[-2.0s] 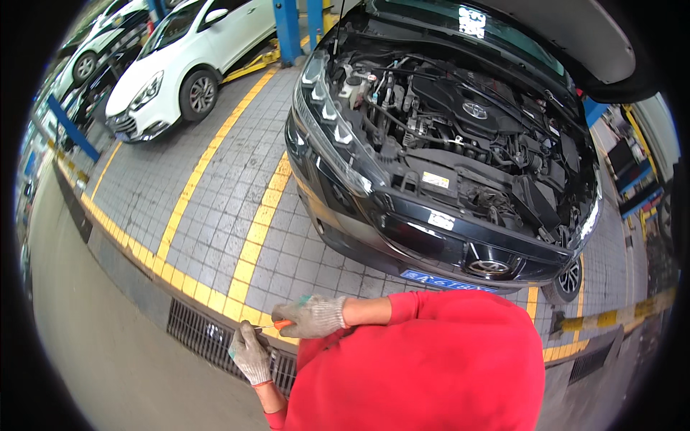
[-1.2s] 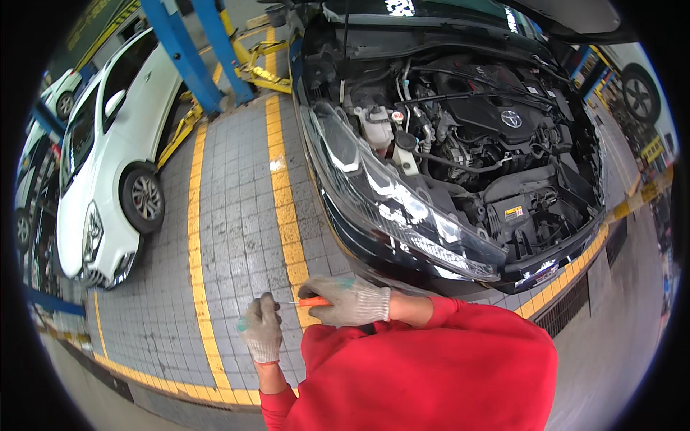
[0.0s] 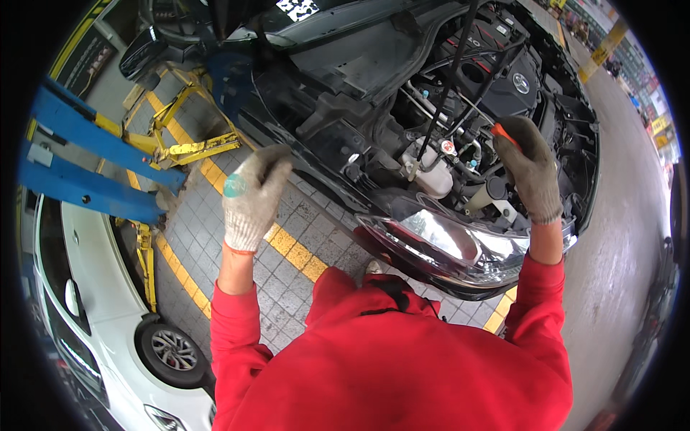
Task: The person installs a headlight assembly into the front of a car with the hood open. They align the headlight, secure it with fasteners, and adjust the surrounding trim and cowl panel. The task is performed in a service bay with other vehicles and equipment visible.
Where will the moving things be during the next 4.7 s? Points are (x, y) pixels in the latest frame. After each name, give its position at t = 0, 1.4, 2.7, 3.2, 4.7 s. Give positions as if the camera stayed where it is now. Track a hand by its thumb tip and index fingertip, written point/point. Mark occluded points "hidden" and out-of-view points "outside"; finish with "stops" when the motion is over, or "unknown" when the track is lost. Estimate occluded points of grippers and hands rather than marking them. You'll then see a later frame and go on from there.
orange-handled screwdriver: (498, 130) (374, 74) (384, 74) (382, 74) (364, 78)
left hand: (284, 165)/(283, 151) (352, 94)/(354, 89) stops
right hand: (501, 140)/(499, 129) (371, 69)/(378, 62) (382, 78)/(384, 68) (384, 74)/(386, 69) (374, 85)/(370, 79)

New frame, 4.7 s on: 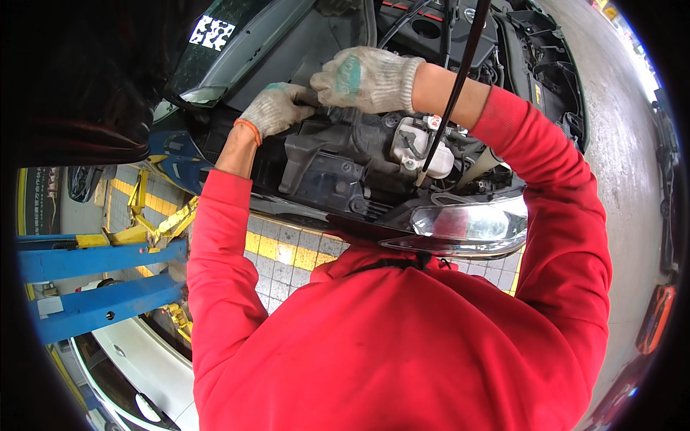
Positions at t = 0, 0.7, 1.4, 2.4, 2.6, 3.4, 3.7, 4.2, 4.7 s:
orange-handled screwdriver: (320, 95) (326, 92) (330, 89) (471, 102) (502, 134) (508, 146) stops
left hand: (313, 112)/(316, 101) (312, 111)/(314, 102) (314, 113)/(314, 104) (313, 111)/(296, 101) (313, 110)/(297, 102) (303, 110)/(288, 106) (304, 108)/(288, 103) (302, 108)/(291, 107) (281, 80)/(276, 81)
right hand: (335, 97)/(327, 92) (334, 93)/(325, 85) (335, 82)/(335, 70) (482, 108)/(480, 99) (512, 143)/(510, 135) (514, 158)/(514, 150) stops

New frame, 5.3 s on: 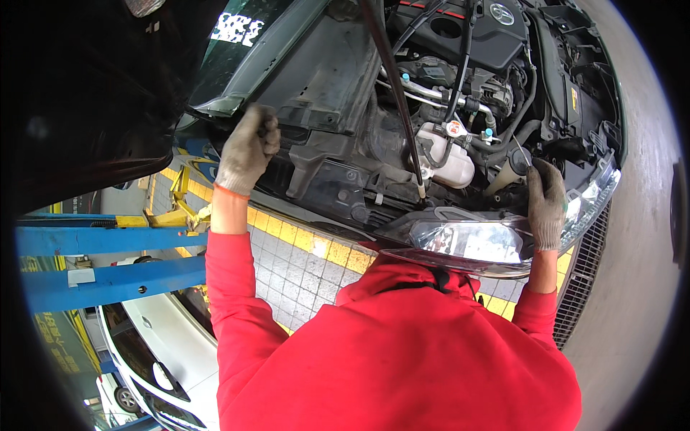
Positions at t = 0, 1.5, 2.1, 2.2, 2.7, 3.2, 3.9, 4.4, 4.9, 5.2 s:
orange-handled screwdriver: (527, 162) (522, 158) (516, 127) (514, 121) (503, 83) (330, 104) (313, 74) (286, 39) (427, 0) (551, 26)
small black plastic cowl side cover: (284, 137) (311, 115) (292, 123) (284, 128) (281, 135) (273, 131) (269, 136) (257, 126) (339, 48) (463, 10)
left hand: (260, 106)/(275, 106) (324, 128)/(318, 121) (307, 115)/(302, 108) (296, 116)/(293, 109) (298, 113)/(295, 107) (290, 124)/(279, 113) (257, 157)/(249, 161) (222, 116)/(228, 123) (181, 147)/(193, 131) (274, 223)/(276, 203)
right hand: (536, 172)/(538, 163) (528, 169)/(535, 162) (531, 167)/(538, 161) (536, 165)/(542, 157) (472, 79)/(467, 76) (302, 121)/(304, 112) (289, 89)/(297, 87) (263, 58)/(284, 47) outside outside

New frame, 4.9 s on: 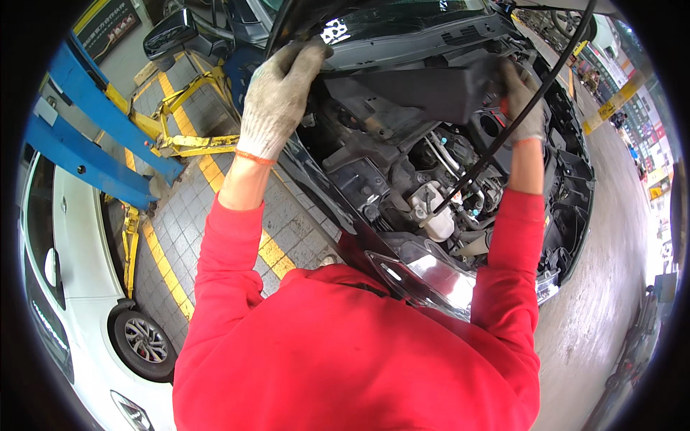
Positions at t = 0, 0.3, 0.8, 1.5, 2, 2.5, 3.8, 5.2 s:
orange-handled screwdriver: (503, 106) (563, 164) (589, 258) (586, 313) (605, 287) (579, 226) (567, 218) (545, 187)
small black plastic cowl side cover: (431, 93) (515, 124) (564, 208) (575, 254) (600, 239) (550, 215) (542, 227) hidden
left hand: (317, 58)/(321, 57) (305, 175)/(315, 161) (377, 271)/(389, 256) (427, 320)/(435, 301) (533, 270)/(532, 252) (549, 238)/(542, 226) (535, 220)/(538, 218) (363, 132)/(357, 121)
right hand: (506, 63)/(500, 66) (582, 138)/(576, 129) (615, 239)/(611, 230) (614, 302)/(608, 293) (624, 279)/(621, 272) (584, 212)/(579, 212) (568, 227)/(564, 227) (538, 181)/(535, 177)

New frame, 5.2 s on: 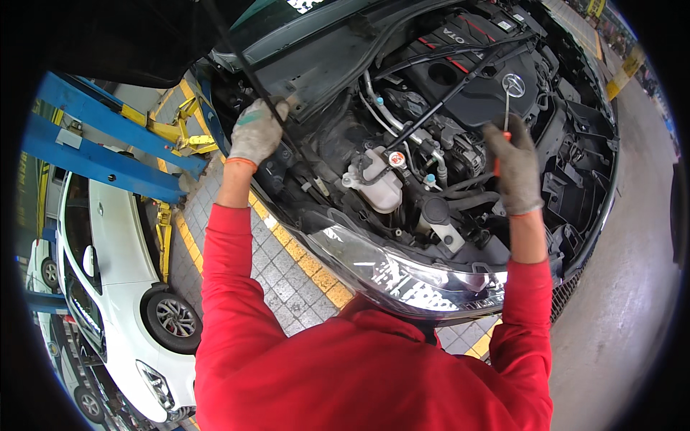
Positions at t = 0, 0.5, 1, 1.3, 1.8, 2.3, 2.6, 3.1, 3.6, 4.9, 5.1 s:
orange-handled screwdriver: (506, 134) (341, 112) (345, 88) (338, 92) (332, 90) (351, 55) (367, 45) (356, 39) (347, 34) (343, 29) (338, 27)
long black cowl panel: (321, 59) (321, 59) (330, 60) (331, 59) (318, 58) (309, 41) (343, 30) (326, 26) (324, 22) (323, 21) (320, 18)
left hand: (276, 112)/(274, 104) (287, 116)/(279, 120) (273, 96)/(271, 96) (276, 88)/(279, 96) (271, 94)/(275, 94) (257, 71)/(245, 70) (336, 87)/(324, 54) (321, 64)/(312, 54) stops
right hand: (490, 125)/(491, 121) (334, 88)/(324, 91) (323, 90)/(323, 92) (321, 85)/(322, 86) (317, 85)/(317, 95) (339, 66)/(333, 69) (373, 51)/(345, 55) (347, 45)/(348, 45) (343, 39)/(339, 38) (337, 35)/(338, 33) (331, 33)/(331, 30)

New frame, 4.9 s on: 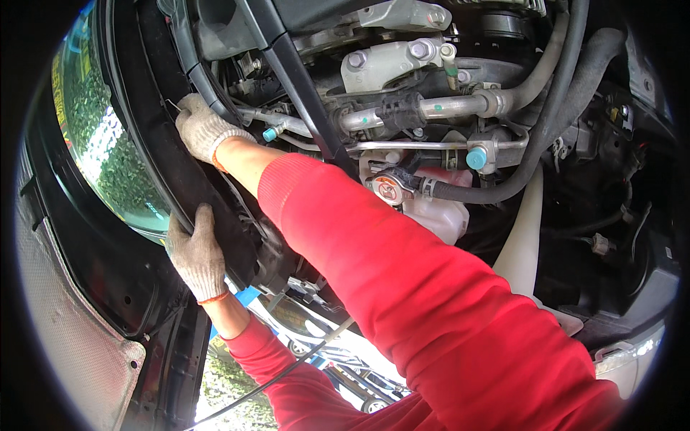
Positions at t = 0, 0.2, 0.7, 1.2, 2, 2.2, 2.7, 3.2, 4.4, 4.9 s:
orange-handled screwdriver: (176, 107) (176, 107) (171, 99) (171, 99) (200, 135) (202, 136) (205, 137) (156, 27) (152, 20) (147, 24)
long black cowl panel: (162, 140) (160, 140) (167, 149) (167, 151) (165, 155) (164, 156) (165, 146) (170, 147) (142, 110) (141, 115)
left hand: (201, 205)/(197, 202) (199, 207)/(195, 202) (200, 205)/(192, 199) (201, 206)/(192, 200) (197, 210)/(191, 205) (198, 215)/(189, 206) (192, 219)/(188, 208) (198, 210)/(195, 200) (197, 222)/(195, 214) (197, 222)/(194, 214)
right hand: (183, 117)/(183, 109) (182, 119)/(181, 113) (174, 108)/(162, 101) (170, 107)/(161, 96) (169, 108)/(166, 112) (170, 112)/(165, 113) (174, 119)/(163, 115) (153, 49)/(161, 34) (151, 19)/(153, 35) (151, 21)/(154, 31)

